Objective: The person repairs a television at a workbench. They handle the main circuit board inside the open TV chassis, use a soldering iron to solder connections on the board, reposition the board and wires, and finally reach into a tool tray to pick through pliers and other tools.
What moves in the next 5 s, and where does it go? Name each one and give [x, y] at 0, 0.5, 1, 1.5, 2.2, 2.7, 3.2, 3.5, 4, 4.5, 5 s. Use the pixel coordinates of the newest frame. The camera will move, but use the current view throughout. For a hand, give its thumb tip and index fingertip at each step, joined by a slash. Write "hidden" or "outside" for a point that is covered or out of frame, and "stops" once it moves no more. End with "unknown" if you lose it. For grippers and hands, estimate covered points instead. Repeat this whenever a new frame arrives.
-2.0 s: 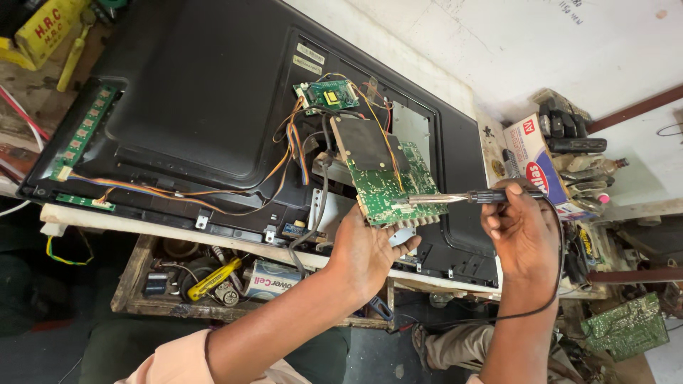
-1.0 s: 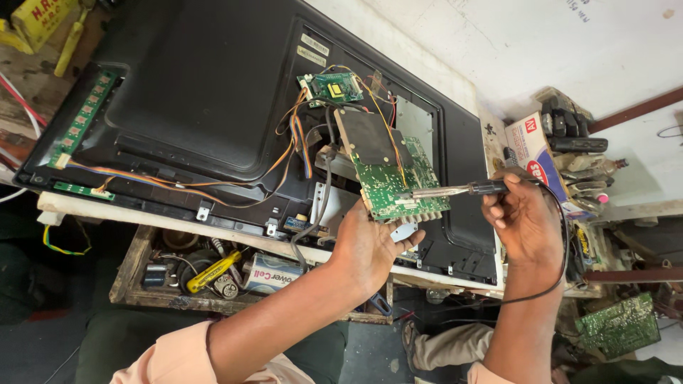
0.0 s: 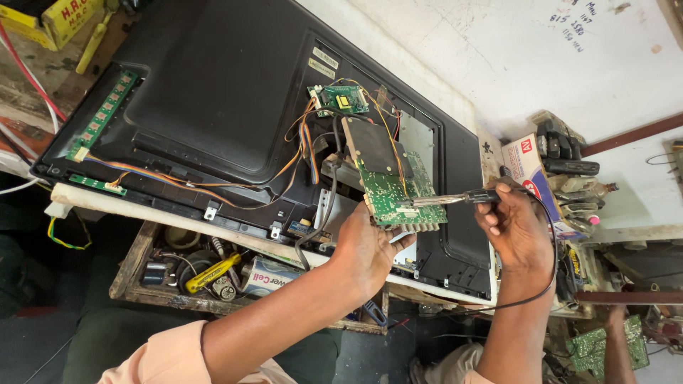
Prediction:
left hand: [377, 204]/[394, 199] [377, 203]/[390, 204] [376, 201]/[395, 200] [358, 182]/[393, 187] [364, 181]/[404, 191] [365, 182]/[403, 190] [378, 203]/[393, 204] stops

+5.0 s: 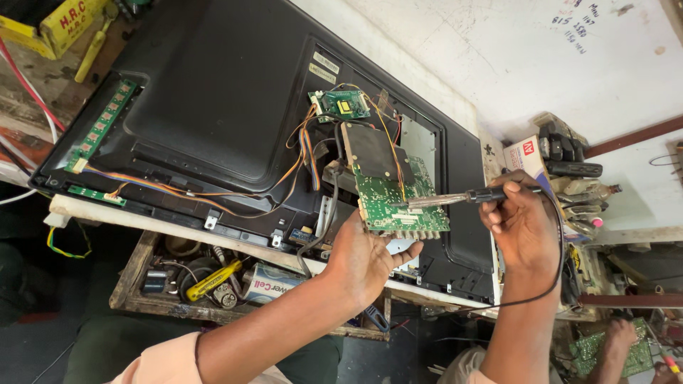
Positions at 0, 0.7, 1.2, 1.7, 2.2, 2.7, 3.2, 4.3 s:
black-handled soldering iron: [471, 195] [471, 181] [473, 184] [476, 188] [472, 187] [464, 184] [464, 179] [474, 184]
right hand: [514, 186]/[502, 188] [511, 164]/[505, 168] [517, 168]/[509, 169] [523, 177]/[517, 174] [513, 171]/[503, 177] [496, 166]/[483, 171] [497, 162]/[489, 166] [514, 169]/[506, 169]

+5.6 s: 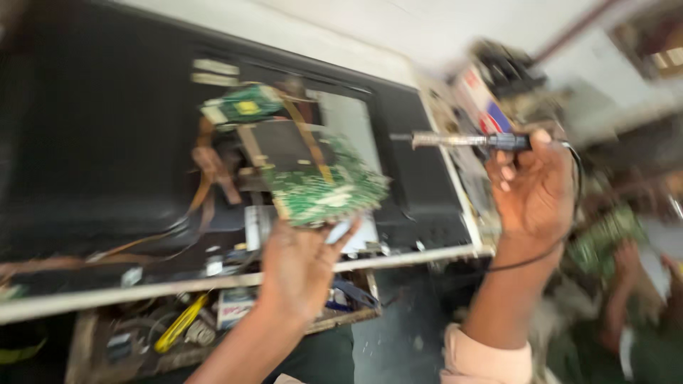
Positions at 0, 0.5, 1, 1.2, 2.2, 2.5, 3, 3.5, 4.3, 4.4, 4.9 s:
green main circuit board: [312, 171] [315, 172] [333, 178] stops
black-handled soldering iron: [489, 141] [529, 254] [505, 259] [541, 234] [499, 139] [481, 170] [424, 269] [411, 267] stops
small black capacitor: hidden hidden [207, 262] [228, 287] [314, 263] [321, 271] [356, 300] [368, 299] stops
left hand: [297, 209]/[317, 194] [270, 218]/[290, 195] [226, 248]/[251, 240] [245, 268]/[267, 261] [320, 275]/[316, 256] [327, 286]/[324, 269] [356, 310]/[358, 297] [364, 309]/[364, 296] [346, 297]/[350, 285] [344, 297]/[351, 285] [355, 308]/[357, 291]
right hand: [548, 140]/[535, 143] [549, 276]/[536, 274] [525, 277]/[513, 274] [559, 251]/[553, 247] [497, 138]/[498, 136] [522, 199]/[509, 196] [377, 312]/[422, 292] [367, 307]/[412, 292] stops

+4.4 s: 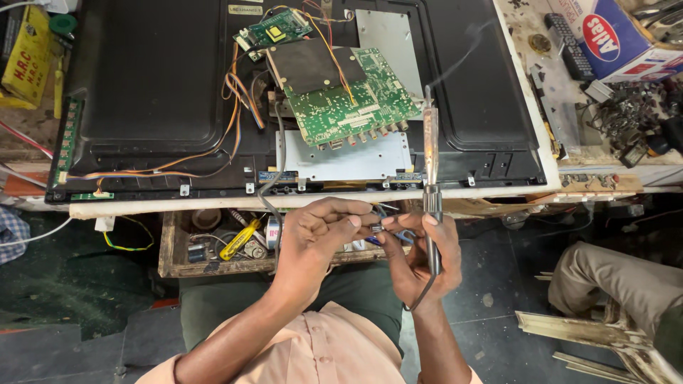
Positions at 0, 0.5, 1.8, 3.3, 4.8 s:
black-handled soldering iron: [431, 193] [433, 193] [664, 87] [482, 123] [425, 116]
small black capacitor: [376, 227] [378, 225] hidden [181, 72] [181, 72]
left hand: [357, 221]/[368, 211] [369, 234]/[375, 218] [214, 95]/[204, 78] [327, 154]/[306, 120] [320, 155]/[306, 122]
right hand: [382, 236]/[428, 216] [385, 238]/[429, 219] [672, 94]/[673, 92] [540, 122]/[530, 110] [459, 111]/[457, 96]

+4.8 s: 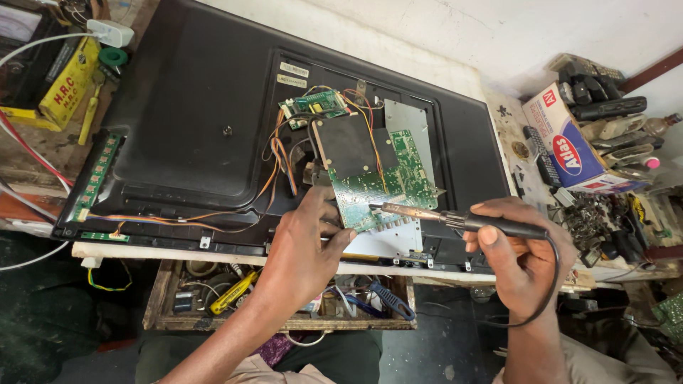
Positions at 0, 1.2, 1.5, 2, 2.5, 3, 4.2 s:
green main circuit board: [374, 173] [372, 173] [375, 174] [396, 142] [409, 110] [410, 107] [403, 113]
black-handled soldering iron: [454, 220] [474, 218] [501, 198] [492, 124] [497, 92] [492, 90] [489, 94]
left hand: [351, 233]/[341, 200] [353, 233]/[341, 198] [362, 228]/[340, 188] [377, 171]/[373, 135] [380, 197]/[383, 182] [377, 201]/[382, 187] [382, 176]/[385, 167]
right hand: [486, 224]/[482, 209] [521, 234]/[514, 216] [511, 256]/[512, 212] [445, 173]/[476, 147] [458, 129]/[494, 101] [457, 127]/[493, 101] [455, 138]/[493, 111]

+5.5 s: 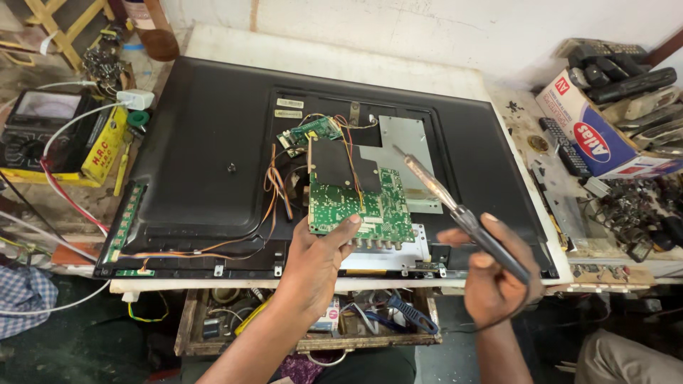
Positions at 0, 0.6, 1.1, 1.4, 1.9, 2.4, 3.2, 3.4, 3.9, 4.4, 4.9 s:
black-handled soldering iron: [460, 213] [458, 215] [477, 211] [469, 215] [449, 205] [446, 201] [442, 182] [443, 181] [446, 178] stops
right hand: [483, 252]/[487, 219] [499, 217]/[484, 210] [525, 214]/[505, 210] [518, 219]/[503, 210] [490, 206]/[477, 200] [488, 203]/[474, 193] [484, 175]/[473, 172] [485, 172]/[473, 170] [487, 166]/[472, 169] stops

